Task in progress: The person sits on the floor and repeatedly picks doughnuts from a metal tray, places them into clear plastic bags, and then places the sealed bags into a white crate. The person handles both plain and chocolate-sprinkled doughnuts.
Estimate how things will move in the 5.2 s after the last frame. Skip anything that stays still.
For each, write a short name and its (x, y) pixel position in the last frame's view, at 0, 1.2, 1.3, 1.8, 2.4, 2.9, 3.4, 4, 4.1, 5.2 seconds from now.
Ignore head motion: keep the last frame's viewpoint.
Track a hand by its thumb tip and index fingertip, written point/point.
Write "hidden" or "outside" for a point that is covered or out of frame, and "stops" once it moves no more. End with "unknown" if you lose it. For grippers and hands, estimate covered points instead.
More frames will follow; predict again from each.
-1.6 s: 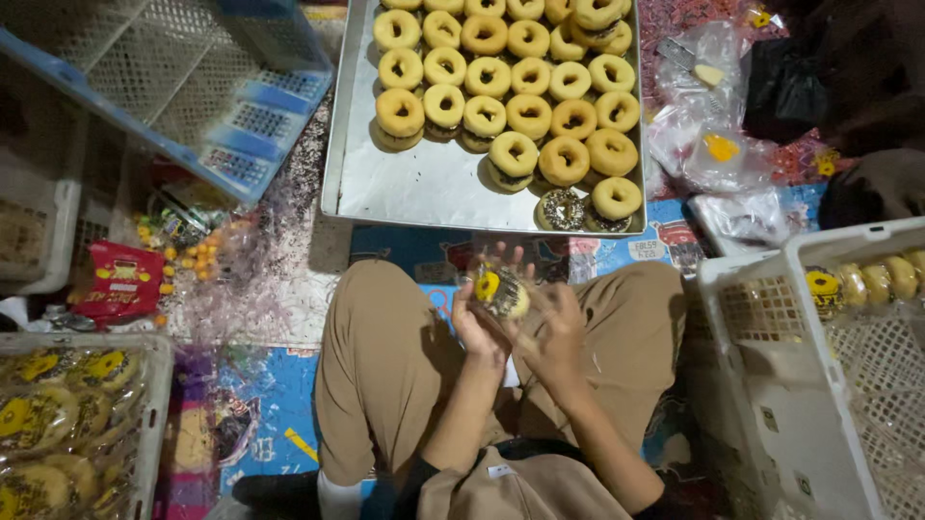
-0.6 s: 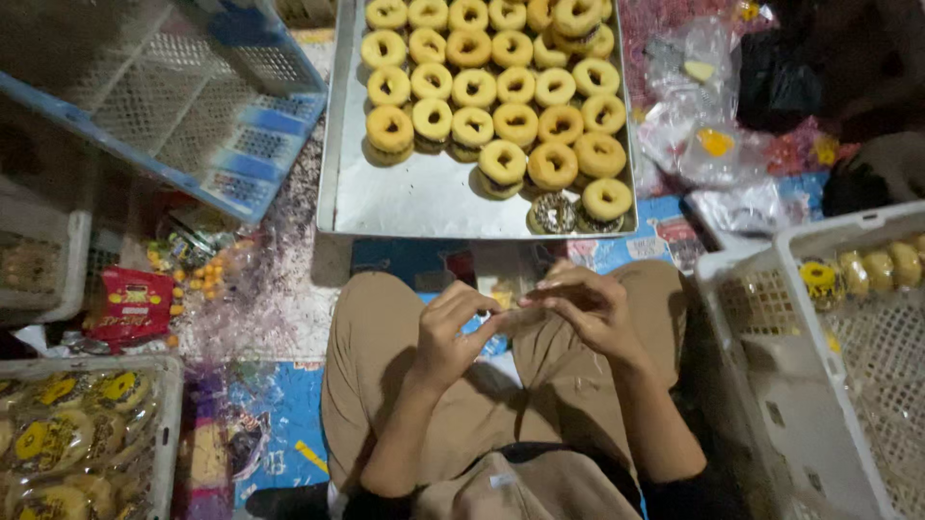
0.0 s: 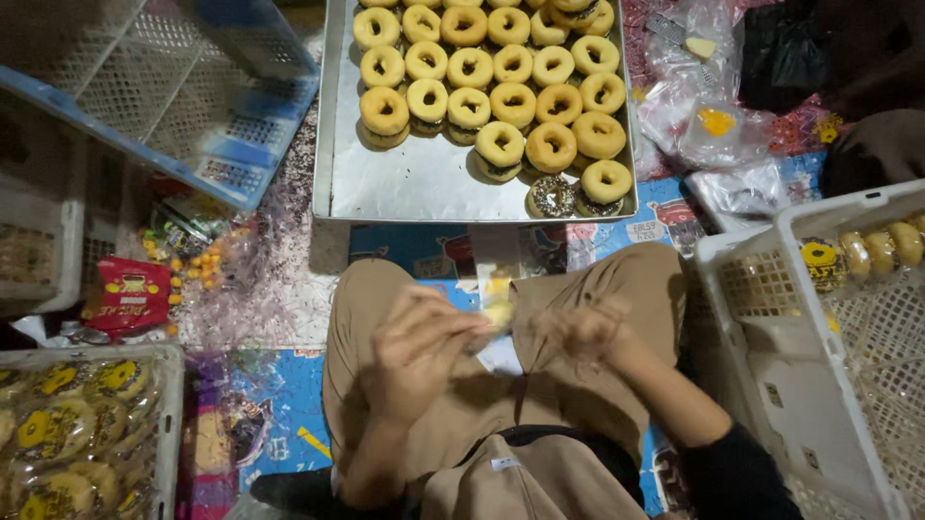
sprinkled doughnut in clear bag: (496, 311) hidden hidden (433, 264) (433, 264) (433, 264) (433, 264) (433, 264) hidden hidden
yellow doughnut with chocolate sprinkles: (606, 181) (606, 181) (606, 181) (606, 181) (606, 181) (626, 130) (465, 265) (465, 252) (482, 258) (427, 314)
clear plastic bag with yellow logo: hidden hidden hidden hidden (505, 239) (440, 255) (453, 262) (468, 253) (483, 255) (429, 304)
left hand: (476, 326)/(476, 315) (454, 259)/(427, 254) (450, 239)/(418, 243) (486, 202)/(488, 215) (470, 270)/(465, 242) (408, 241)/(433, 231) (425, 258)/(439, 220) (460, 262)/(460, 232) (458, 258)/(455, 238) (408, 248)/(407, 250)
right hand: (545, 288)/(542, 268) (480, 241)/(484, 227) (482, 247)/(483, 233) (486, 264)/(482, 246) (509, 305)/(511, 259) (621, 121)/(635, 122) (496, 297)/(506, 255) (484, 283)/(489, 262) (481, 294)/(477, 277) (492, 302)/(475, 253)

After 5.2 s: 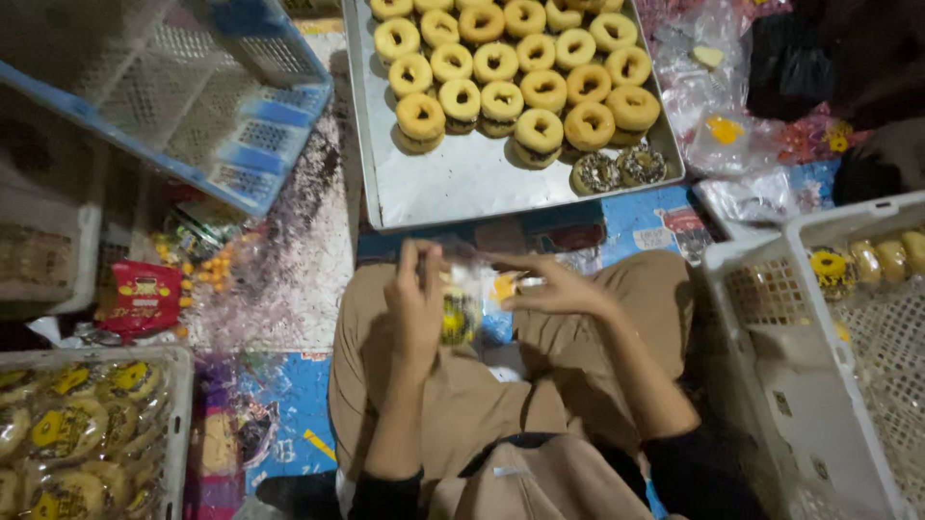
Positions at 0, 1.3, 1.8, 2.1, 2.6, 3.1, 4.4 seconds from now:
yellow doughnut with chocolate sprinkles: (455, 316) (453, 262) stops
yellow doughnut with chocolate sprinkles: (539, 130) (539, 130) (531, 124) (495, 199) (439, 271) (465, 264) (435, 309)
clear plastic bag with yellow logo: (457, 306) (452, 265) stops
clear plastic bag with yellow logo: hidden (549, 240) (409, 277) (422, 272) (424, 264) (464, 267) (437, 315)
left hand: (435, 250)/(433, 253) (560, 290)/(554, 260) (379, 270)/(391, 262) (389, 265)/(405, 246) (422, 270)/(416, 218) (448, 278)/(450, 250) (419, 265)/(421, 265)
right hand: (513, 307)/(495, 258) (539, 281)/(541, 255) (522, 131)/(553, 123) (513, 232)/(520, 184) (472, 296)/(472, 265) (503, 279)/(509, 266) (575, 291)/(577, 266)

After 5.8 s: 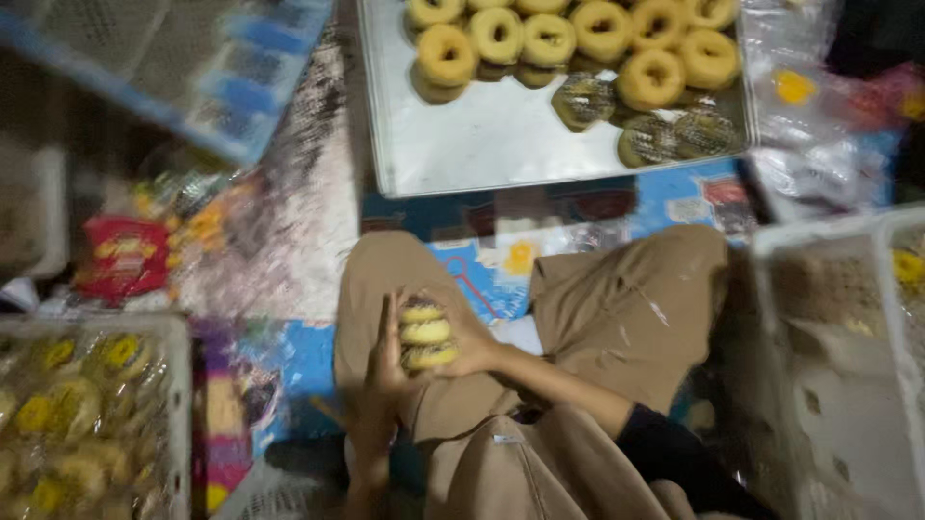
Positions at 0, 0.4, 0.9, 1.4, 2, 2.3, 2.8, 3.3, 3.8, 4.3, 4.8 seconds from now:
sprinkled doughnut in clear bag: (429, 357) (765, 264) outside stops
yellow doughnut with chocolate sprinkles: (425, 332) (799, 211) outside stops
yellow doughnut with chocolate sprinkles: (421, 311) outside hidden hidden hidden hidden outside stops
golden doughnut with chocolate sprinkles: (650, 78) (650, 78) (650, 78) (650, 78) (650, 78) (650, 78) (650, 78) (562, 218) (483, 295) (539, 300) (566, 331)
clear plastic bag with yellow logo: (425, 332) (826, 218) (861, 357) hidden hidden hidden hidden hidden hidden hidden hidden
clear plastic bag with yellow logo: (421, 311) (815, 171) hidden hidden hidden hidden hidden hidden hidden hidden hidden
clear plastic bag with yellow logo: hidden hidden (520, 266) (520, 266) (513, 271) (518, 269) (447, 254) (433, 256) (472, 278) (533, 295) (562, 325)
left hand: (446, 364)/(392, 288) (544, 421)/(541, 284) (513, 328)/(523, 287) (427, 413)/(409, 367) (438, 359)/(398, 323) (534, 274)/(524, 258) (426, 234)/(437, 231) (399, 260)/(424, 244) (469, 283)/(473, 236) (505, 299)/(492, 254) (561, 377)/(553, 376)
right hand: (424, 371)/(423, 291) (770, 302)/(854, 173) (887, 352)/outside (838, 371)/(879, 352) (510, 243)/(511, 237) (541, 292)/(534, 283) (573, 178)/(592, 161) (563, 240)/(583, 183) (520, 330)/(526, 306) (557, 333)/(556, 321) (580, 379)/(578, 358)

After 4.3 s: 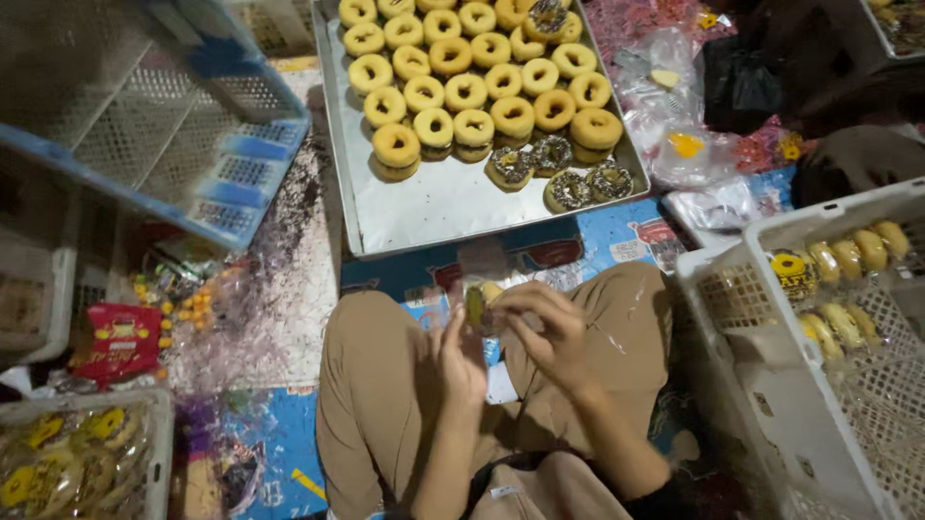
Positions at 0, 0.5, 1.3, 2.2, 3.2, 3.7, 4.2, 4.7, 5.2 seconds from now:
golden doughnut with chocolate sprinkles: (483, 303) (498, 311) (422, 330) hidden (440, 288) stops
chocolate-sprinkled doughnut: (510, 165) (510, 165) (510, 165) (510, 165) (508, 156) (485, 311) (448, 275) (524, 369) (503, 336)
clear plastic bag with yellow logo: (480, 303) (498, 311) (422, 326) hidden (441, 290) stops
clear plastic bag with yellow logo: hidden hidden hidden (485, 303) (371, 327) (417, 294) (445, 274) (525, 366) (504, 336)
left hand: (457, 309)/(445, 277) (498, 351)/(489, 347) (400, 311)/(394, 313) (464, 287)/(447, 284) (336, 327)/(342, 308) (371, 290)/(390, 264) (448, 282)/(446, 238) (500, 319)/(502, 308) (495, 341)/(488, 336)
right hand: (497, 324)/(493, 311) (512, 348)/(507, 330) (434, 311)/(433, 308) (490, 306)/(493, 303) (507, 185)/(532, 136) (484, 334)/(492, 283) (500, 305)/(494, 275) (539, 338)/(530, 318) (509, 354)/(506, 334)

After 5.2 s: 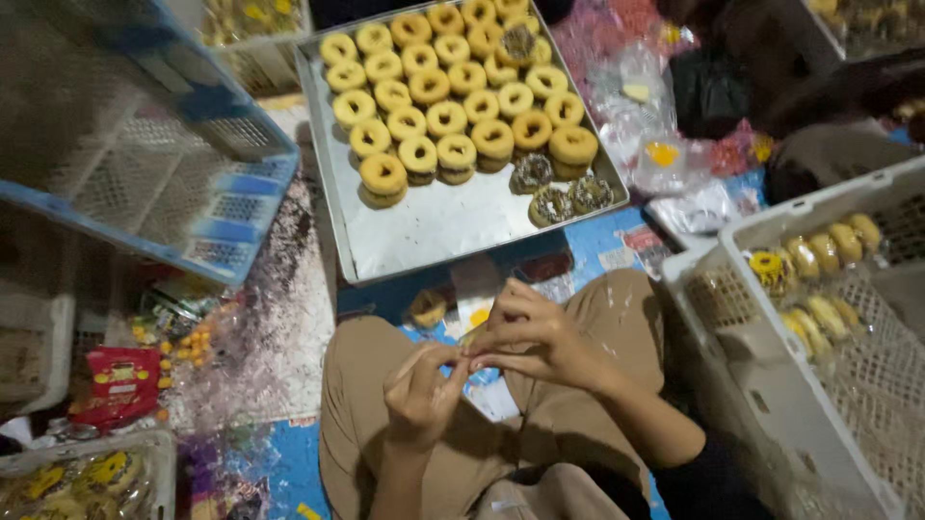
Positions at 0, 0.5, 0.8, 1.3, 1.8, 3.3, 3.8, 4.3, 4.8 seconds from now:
chocolate-sprinkled doughnut: (474, 344) (388, 371) (396, 315) (416, 300) hidden hidden hidden hidden (415, 308)
golden doughnut with chocolate sprinkles: (572, 146) (572, 146) (572, 146) (572, 146) (572, 146) (465, 321) (427, 318) (467, 331) (470, 322)
clear plastic bag with yellow logo: (474, 344) (389, 366) (397, 316) (417, 301) hidden hidden hidden hidden (415, 308)
clear plastic bag with yellow logo: hidden (466, 303) (466, 303) (468, 306) (465, 304) (393, 304) (409, 317) (460, 330) (465, 324)
left hand: (466, 349)/(457, 345) (368, 338)/(365, 336) (374, 322)/(371, 325) (406, 304)/(390, 310) (457, 286)/(440, 277) (371, 298)/(390, 277) (423, 322)/(421, 263) (444, 325)/(440, 302) (474, 350)/(469, 335)
right hand: (480, 362)/(475, 342) (550, 294)/(548, 287) (420, 319)/(420, 320) (460, 294)/(471, 286) (479, 302)/(472, 294) (469, 349)/(479, 290) (465, 328)/(465, 301) (492, 357)/(480, 347) (493, 342)/(488, 320)

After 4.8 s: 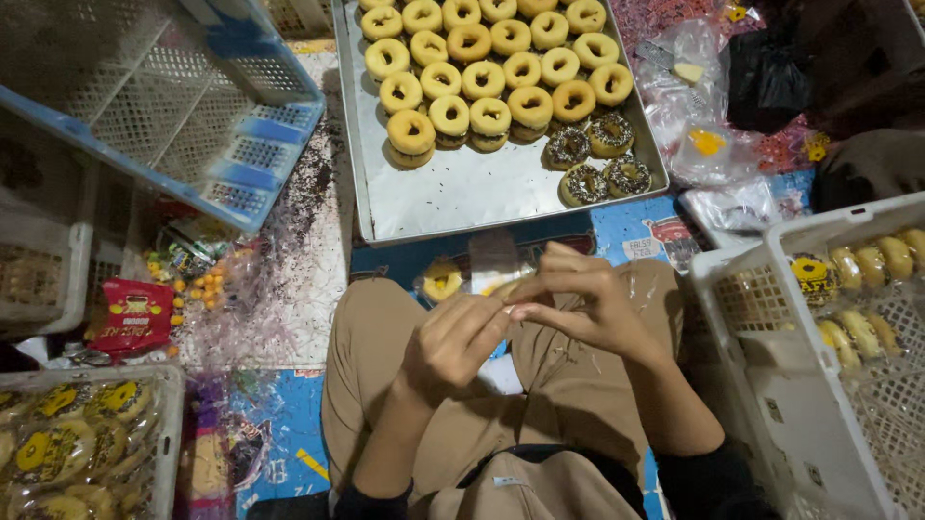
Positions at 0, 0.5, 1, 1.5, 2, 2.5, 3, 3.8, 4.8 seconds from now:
golden doughnut with chocolate sprinkles: hidden hidden hidden hidden (404, 367) (423, 419) (855, 266) (904, 337) (904, 337)
chocolate-sprinkled doughnut: (442, 279) (442, 279) (442, 279) (420, 307) (395, 339) (419, 391) (884, 230) hidden (901, 324)
golden doughnut with chocolate sprinkles: (503, 295) (457, 321) (412, 344) (445, 274) (388, 319) (413, 370) (915, 200) (909, 336) outside
clear plastic bag with yellow logo: hidden hidden hidden hidden (405, 368) (423, 419) (853, 266) (904, 337) (904, 337)
clear plastic bag with yellow logo: (442, 279) (442, 279) (442, 279) (420, 307) (395, 339) (419, 391) (884, 230) hidden (901, 324)
clear plastic bag with yellow logo: (503, 295) (458, 315) (413, 347) (445, 275) (388, 320) (413, 370) (907, 200) (908, 336) outside
left hand: (503, 325)/(501, 308) (438, 278)/(437, 276) (388, 343)/(379, 357) (458, 264)/(430, 275) (414, 364)/(360, 293) (426, 423)/(392, 346) (513, 424)/(505, 288) (428, 365)/(414, 318) (444, 375)/(438, 335)
right hand: (521, 319)/(519, 297) (579, 276)/(574, 261) (438, 338)/(437, 348) (441, 273)/(475, 263) (395, 379)/(405, 298) (419, 439)/(397, 395) (802, 263)/outside (902, 325)/outside (888, 345)/(829, 364)

